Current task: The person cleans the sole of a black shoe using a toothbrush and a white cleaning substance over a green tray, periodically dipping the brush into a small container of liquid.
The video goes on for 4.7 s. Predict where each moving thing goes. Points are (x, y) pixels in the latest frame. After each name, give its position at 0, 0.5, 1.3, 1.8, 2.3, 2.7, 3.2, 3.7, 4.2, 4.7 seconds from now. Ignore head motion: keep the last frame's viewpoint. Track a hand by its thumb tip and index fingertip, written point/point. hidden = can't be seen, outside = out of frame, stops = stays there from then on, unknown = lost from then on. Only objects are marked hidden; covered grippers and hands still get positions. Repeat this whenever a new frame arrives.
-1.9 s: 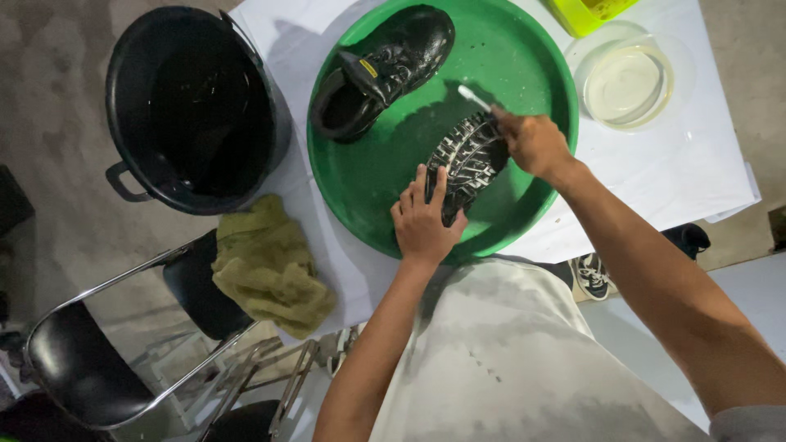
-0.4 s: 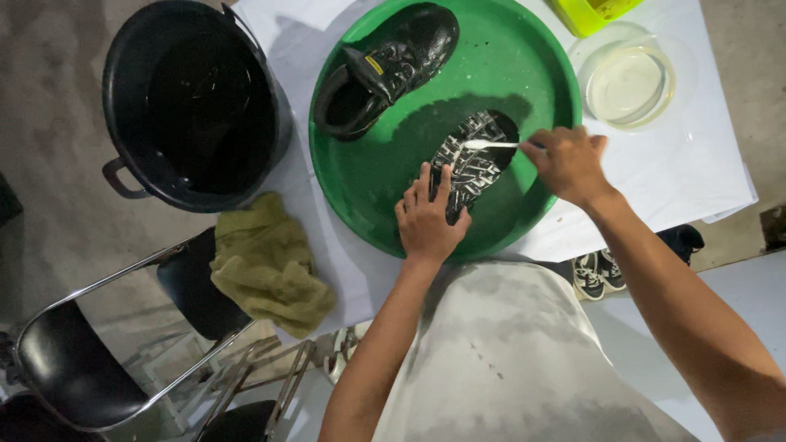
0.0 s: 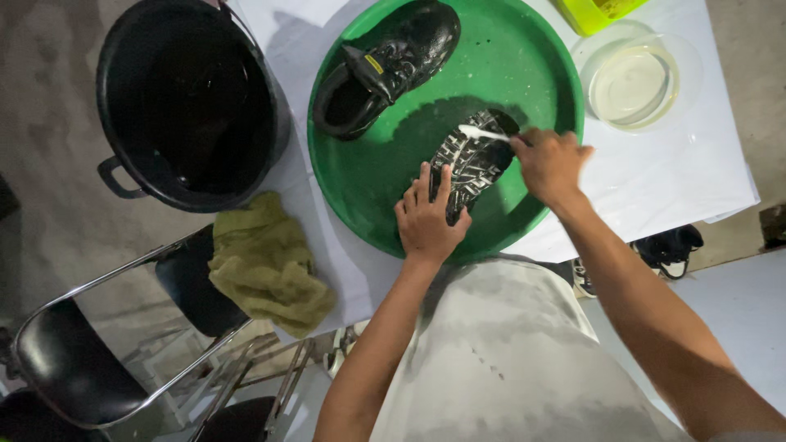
black shoe with soapy treaded sole: (464, 173) (463, 172) (463, 172) (456, 174) (437, 174) (432, 179) (434, 195) (453, 184) stops
white and blue toothbrush: (506, 139) (577, 147) (565, 163) (511, 113) (622, 82) (616, 46) (609, 5) (541, 164) (502, 144) (531, 183)
left hand: (462, 210)/(446, 168) (461, 210)/(445, 166) (462, 210)/(445, 166) (456, 218)/(419, 161) (461, 198)/(426, 125) (461, 192)/(408, 136) (458, 212)/(405, 163) (485, 195)/(437, 136) (481, 195)/(444, 144) (480, 190)/(440, 140)
right hand: (514, 142)/(524, 142) (583, 149)/(599, 157) (567, 170)/(566, 177) (517, 118)/(522, 122) (630, 97)/(627, 92) (613, 32)/(613, 22) (626, 26)/(630, 31) (549, 175)/(554, 209) (513, 175)/(512, 159) (540, 203)/(543, 211)

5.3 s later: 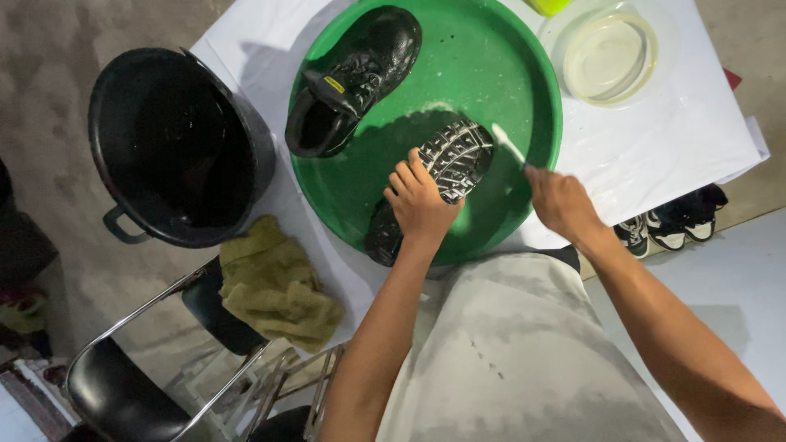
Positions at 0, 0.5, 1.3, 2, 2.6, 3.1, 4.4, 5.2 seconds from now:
white and blue toothbrush: (522, 161) (488, 134) (479, 134) (484, 138) (509, 164) (503, 155) (507, 160) (498, 147)
right hand: (538, 183)/(536, 172) (498, 151)/(496, 145) (488, 145)/(492, 146) (495, 158)/(495, 147) (517, 186)/(524, 190) (514, 158)/(532, 186) (516, 183)/(515, 172) (506, 172)/(505, 161)

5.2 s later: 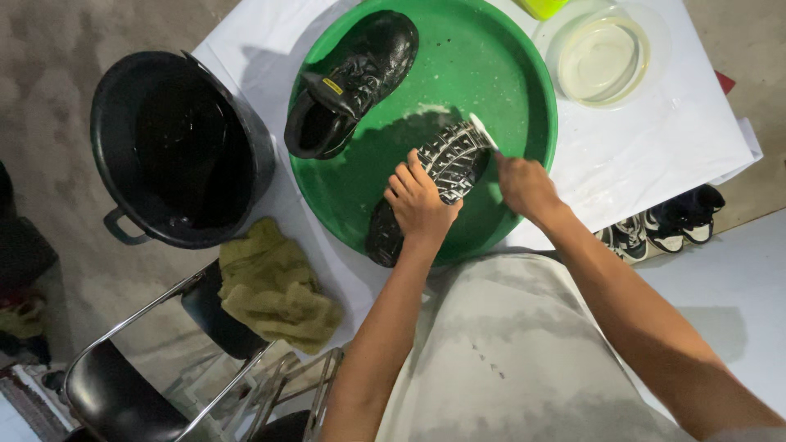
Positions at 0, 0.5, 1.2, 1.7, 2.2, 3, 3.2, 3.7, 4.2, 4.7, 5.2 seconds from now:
black shoe with soapy treaded sole: (431, 190) (431, 190) (432, 191) (433, 192) (432, 192) (436, 190) (440, 188) (454, 173) (462, 162) (469, 168) (476, 152)
white and blue toothbrush: (496, 149) (527, 169) (523, 168) (507, 123) (486, 137) (499, 115) (545, 115) (547, 109) (533, 96) (522, 96) (516, 73)
left hand: (458, 197)/(411, 150) (457, 191)/(411, 150) (460, 198)/(413, 150) (463, 201)/(414, 153) (462, 196)/(414, 152) (464, 194)/(415, 145) (470, 207)/(419, 145) (451, 225)/(399, 201) (466, 209)/(413, 196) (473, 217)/(413, 205) (480, 208)/(421, 189)
right hand: (504, 173)/(503, 162) (537, 186)/(540, 179) (530, 185)/(539, 188) (518, 141)/(516, 139) (496, 153)/(505, 150) (508, 131)/(515, 135) (550, 136)/(559, 142) (552, 127)/(546, 122) (539, 122)/(535, 115) (534, 116)/(533, 103) (521, 114)/(504, 141)

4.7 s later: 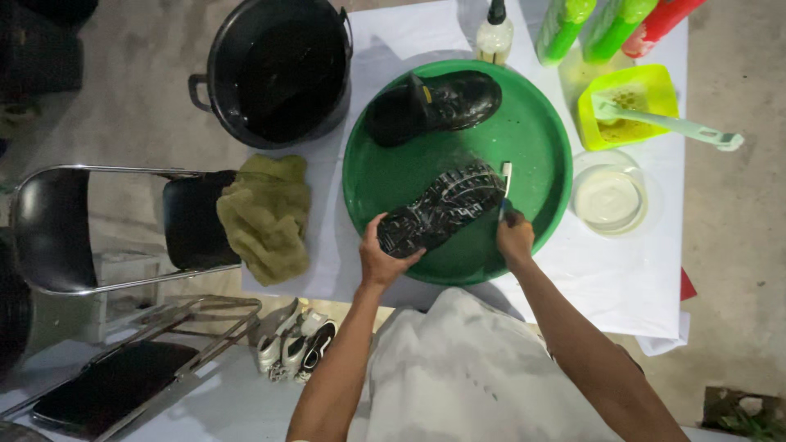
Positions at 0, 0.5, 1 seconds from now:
black shoe with soapy treaded sole: (443, 211) (454, 206) (462, 199)
white and blue toothbrush: (505, 198) (512, 176) hidden
left hand: (423, 249)/(386, 211) (434, 242)/(401, 201) (407, 237)/(406, 197)
right hand: (505, 217)/(509, 209) (498, 204)/(475, 218) (466, 210)/(476, 201)

